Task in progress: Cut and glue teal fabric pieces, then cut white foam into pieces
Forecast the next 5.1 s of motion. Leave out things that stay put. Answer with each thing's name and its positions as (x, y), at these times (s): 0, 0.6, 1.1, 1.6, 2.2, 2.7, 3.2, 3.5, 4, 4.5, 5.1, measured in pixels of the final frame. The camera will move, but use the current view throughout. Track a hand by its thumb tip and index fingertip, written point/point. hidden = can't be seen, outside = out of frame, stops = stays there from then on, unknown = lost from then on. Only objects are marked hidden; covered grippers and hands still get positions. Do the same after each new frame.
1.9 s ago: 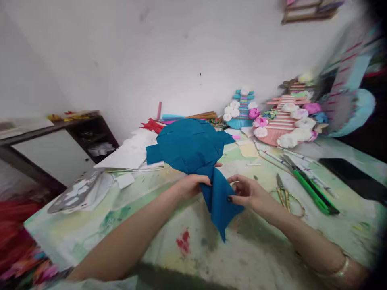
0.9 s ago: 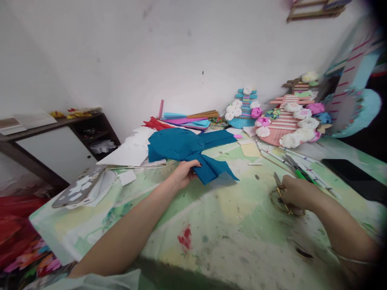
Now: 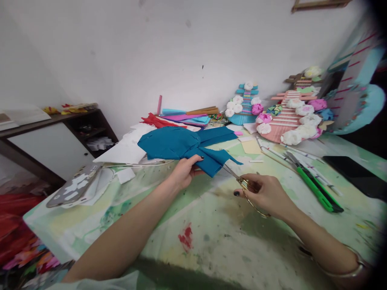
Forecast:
teal fabric-covered vase shape: (175, 146) (179, 145) (179, 145) (180, 146) (180, 146) (182, 146) (183, 146) (184, 146) (185, 146) (186, 146) (189, 148)
left hand: (204, 158)/(202, 158) (208, 161)/(207, 163) (208, 162)/(207, 163) (208, 162)/(207, 164) (209, 164)/(208, 164) (210, 164)/(209, 165) (213, 167)/(212, 167) (213, 167)/(213, 168) (214, 169)/(213, 169) (216, 171)/(217, 171) (220, 174)/(220, 174)
right hand: (234, 189)/(237, 185) (234, 190)/(239, 191) (234, 190)/(238, 194) (234, 190)/(235, 195) (233, 190)/(237, 196) (233, 189)/(239, 198) (232, 189)/(238, 198) (231, 189)/(239, 198) (231, 189)/(242, 200) (228, 188)/(238, 197) (226, 187)/(238, 197)

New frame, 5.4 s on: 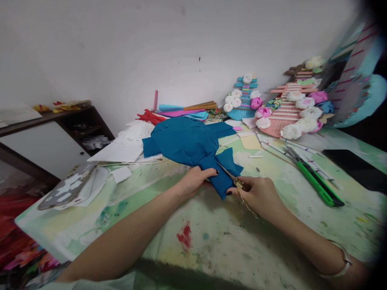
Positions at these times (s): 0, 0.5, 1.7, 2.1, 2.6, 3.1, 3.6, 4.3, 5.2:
teal fabric-covered vase shape: (187, 144) (185, 143) (188, 144) (188, 144) (189, 144) (189, 144) (190, 145) (186, 143) (181, 138)
gold-handled scissors: (237, 183) (235, 182) (235, 181) (235, 181) (235, 181) (236, 182) (236, 182) (253, 169) (234, 181)
small teal fabric scrap: hidden hidden hidden hidden hidden hidden hidden (239, 154) (261, 170)
left hand: (219, 172)/(219, 171) (217, 171)/(217, 171) (219, 174)/(218, 174) (219, 175)/(217, 178) (220, 175)/(218, 177) (220, 175)/(220, 175) (220, 176)/(221, 176) (214, 168)/(217, 158) (211, 164)/(212, 148)
right hand: (225, 184)/(236, 193) (236, 191)/(235, 196) (240, 191)/(242, 196) (239, 191)/(241, 195) (235, 187)/(240, 195) (237, 189)/(239, 196) (234, 186)/(238, 195) (248, 170)/(246, 173) (225, 198)/(234, 188)

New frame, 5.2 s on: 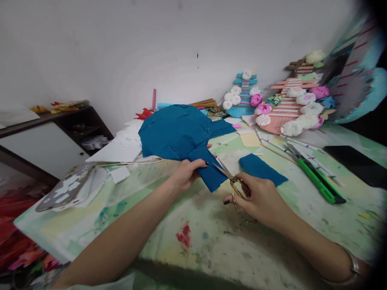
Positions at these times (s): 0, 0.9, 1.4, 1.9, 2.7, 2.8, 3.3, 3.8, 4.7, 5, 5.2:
teal fabric-covered vase shape: (179, 137) (179, 136) (181, 136) (181, 136) (184, 135) (184, 136) (184, 137) (182, 138) (203, 155) (205, 154) (207, 154)
gold-handled scissors: (233, 180) (234, 180) (236, 180) (237, 180) (238, 180) (237, 180) (238, 180) (247, 176) (259, 185) (264, 181) (266, 181)
left hand: (210, 162)/(210, 146) (210, 162)/(211, 145) (215, 165)/(213, 146) (215, 166)/(214, 147) (218, 169)/(217, 148) (219, 169)/(217, 148) (219, 169)/(217, 148) (214, 165)/(216, 149) (214, 155)/(225, 159) (215, 154)/(231, 163) (218, 156)/(227, 167)
right hand: (224, 197)/(233, 186) (229, 186)/(236, 191) (224, 192)/(237, 187) (225, 189)/(238, 189) (226, 190)/(239, 183) (226, 190)/(238, 183) (227, 190)/(240, 185) (234, 179)/(241, 180) (242, 185)/(242, 178) (245, 182)/(246, 176) (246, 181)/(248, 176)

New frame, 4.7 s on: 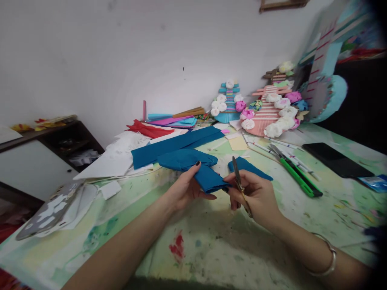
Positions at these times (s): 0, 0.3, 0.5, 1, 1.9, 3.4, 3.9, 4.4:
teal fabric-covered vase shape: (190, 164) (192, 163) (193, 162) (191, 158) (196, 161) (212, 140) (215, 123) (199, 111)
gold-handled scissors: (241, 188) (244, 184) (245, 183) (243, 186) (252, 177) (264, 158) (298, 167) hidden
left hand: (201, 163)/(213, 165) (201, 162)/(217, 168) (204, 164)/(215, 173) (208, 170)/(212, 171) (211, 166)/(218, 183) (209, 133)/(190, 121) (203, 130)/(208, 111) (180, 117)/(188, 108)
right hand: (226, 189)/(226, 182) (228, 187)/(229, 180) (228, 186)/(231, 180) (225, 187)/(229, 181) (236, 174)/(235, 170) (262, 163)/(267, 160) (253, 150)/(251, 144) (216, 112)/(224, 84)

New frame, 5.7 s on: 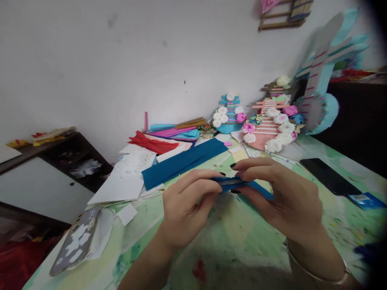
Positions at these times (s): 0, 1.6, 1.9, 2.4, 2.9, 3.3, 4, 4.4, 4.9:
teal fabric-covered vase shape: (230, 185) (184, 229) (182, 228) (180, 223) (180, 223) (178, 224) (178, 225) (179, 225) (183, 227)
gold-handled scissors: hidden (274, 174) (256, 180) (232, 190) (230, 191) (230, 194) (231, 190) (235, 191) (233, 192)
left hand: (214, 188)/(224, 194) (211, 179)/(203, 180) (214, 181)/(203, 177) (209, 176)/(205, 176) (205, 180)/(204, 179) (205, 183)/(205, 180) (205, 180)/(204, 177) (208, 179)/(208, 183) (216, 184)/(220, 183)
right hand: (243, 186)/(240, 183) (272, 177)/(273, 169) (237, 189)/(239, 180) (223, 218)/(238, 203) (218, 219)/(232, 204) (217, 223)/(231, 209) (218, 212)/(234, 210) (217, 206)/(229, 199) (216, 212)/(234, 205)

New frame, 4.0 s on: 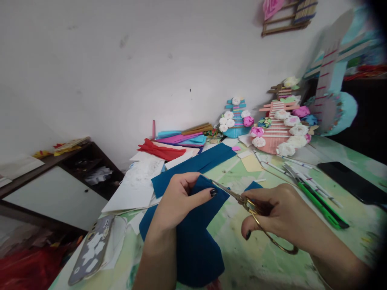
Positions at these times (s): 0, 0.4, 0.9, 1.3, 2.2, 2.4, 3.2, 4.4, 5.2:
teal fabric-covered vase shape: (193, 240) (195, 241) (200, 243) (202, 245) (200, 243) (199, 243) (199, 241) (197, 239) (196, 238)
gold-handled scissors: (245, 201) (250, 202) (248, 203) (248, 204) (255, 191) (249, 201) (245, 200) stops
left hand: (218, 192)/(217, 188) (222, 191)/(221, 194) (231, 197)/(234, 196) (236, 200)/(239, 197) (228, 192)/(230, 191) (225, 190)/(228, 188) (225, 191)/(229, 188) (221, 189)/(219, 187) (216, 187)/(216, 186)
right hand: (234, 226)/(250, 224) (232, 220)/(244, 211) (232, 225)/(250, 218) (230, 227)/(254, 223) (236, 212)/(250, 204) (236, 224)/(252, 211) (229, 222)/(249, 215) (230, 219)/(249, 208) (229, 222)/(247, 207)

